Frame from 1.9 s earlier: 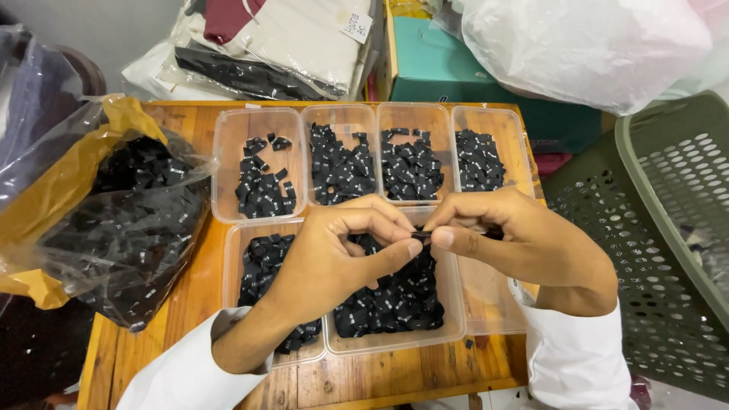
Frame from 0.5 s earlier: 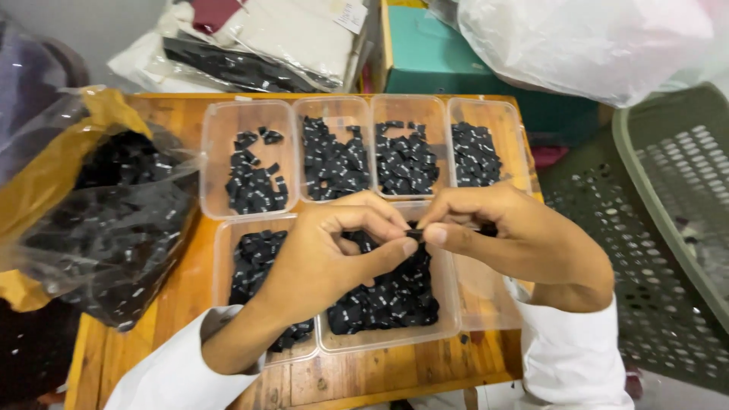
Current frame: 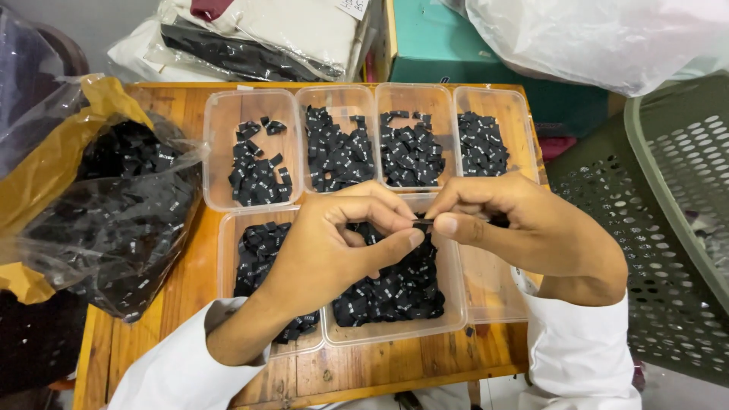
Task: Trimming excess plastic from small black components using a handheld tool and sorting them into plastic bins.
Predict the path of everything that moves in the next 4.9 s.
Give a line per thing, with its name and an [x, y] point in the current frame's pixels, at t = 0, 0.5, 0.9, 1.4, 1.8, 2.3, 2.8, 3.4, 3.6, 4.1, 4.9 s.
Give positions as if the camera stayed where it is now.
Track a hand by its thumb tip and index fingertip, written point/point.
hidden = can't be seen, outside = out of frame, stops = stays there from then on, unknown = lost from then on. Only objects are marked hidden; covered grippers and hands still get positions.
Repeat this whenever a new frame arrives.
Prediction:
small dark metal thread snips: [461, 220] [459, 194] [467, 202] [470, 198] [469, 198] [465, 198] [457, 200] [448, 208] [451, 204] stops
small black size label: [423, 227] [417, 222] [419, 220] [423, 227] [420, 214] [413, 210] [405, 204] [407, 216] [407, 210] stops
left hand: [418, 238]/[412, 237] [415, 233]/[411, 235] [417, 231]/[415, 232] [408, 223]/[418, 229] [404, 225]/[416, 208] [400, 217]/[407, 194] [401, 212]/[391, 166] [403, 220]/[375, 185] [404, 218]/[379, 180] [407, 224]/[410, 192] [402, 219]/[402, 213]
right hand: [440, 223]/[433, 241] [452, 196]/[431, 210] [428, 225]/[432, 232] [432, 213]/[432, 221] [432, 211]/[437, 222] [428, 213]/[427, 216] [422, 208]/[418, 212] [412, 223]/[422, 233] [414, 217]/[417, 222] [416, 216]/[414, 216] [415, 220]/[417, 223]

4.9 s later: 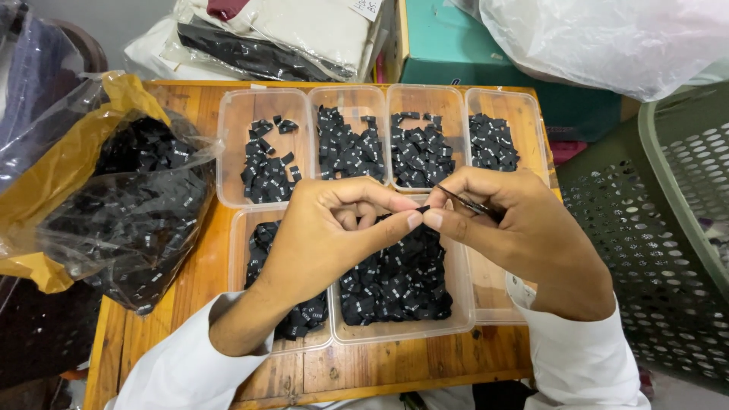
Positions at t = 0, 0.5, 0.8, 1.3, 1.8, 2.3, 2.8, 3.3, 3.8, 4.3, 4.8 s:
small dark metal thread snips: [469, 204] [448, 212] [447, 222] [453, 226] [460, 220] [456, 216] [460, 217] [453, 218] [447, 217] [449, 219] [475, 208]
small black size label: [423, 211] [423, 225] [428, 231] [429, 231] [429, 229] [428, 225] [427, 225] [429, 227] [425, 222] stops
left hand: [415, 218]/[415, 213] [420, 230]/[414, 232] [420, 236]/[415, 238] [422, 237]/[414, 242] [421, 234]/[416, 238] [421, 232]/[414, 234] [419, 231]/[415, 234] [422, 233]/[416, 236] [420, 229]/[416, 230] stops
right hand: [427, 220]/[430, 224] [460, 210]/[444, 227] [452, 219]/[453, 241] [449, 223]/[457, 244] [443, 222]/[458, 244] [447, 214]/[459, 242] [446, 214]/[456, 238] [446, 218]/[455, 239] [450, 215]/[450, 235] [446, 217]/[453, 237] [447, 223]/[438, 219]

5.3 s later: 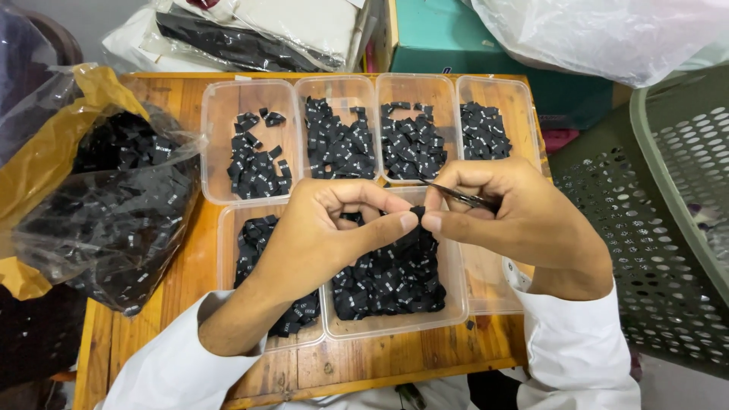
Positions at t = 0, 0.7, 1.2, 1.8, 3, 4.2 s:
small dark metal thread snips: [460, 196] [441, 199] [426, 189] [423, 188] [461, 188] [459, 190]
small black size label: [417, 213] [401, 203] [399, 197] [397, 195] [407, 203] [408, 205]
left hand: [412, 220]/[408, 220] [396, 204]/[396, 206] [394, 203]/[391, 201] [391, 200]/[386, 200] [399, 207]/[396, 207] [399, 211]/[399, 213]
right hand: [423, 221]/[430, 225] [412, 210]/[403, 198] [425, 195]/[409, 204] [429, 194]/[403, 196] [418, 204]/[412, 210] [415, 200]/[417, 217]

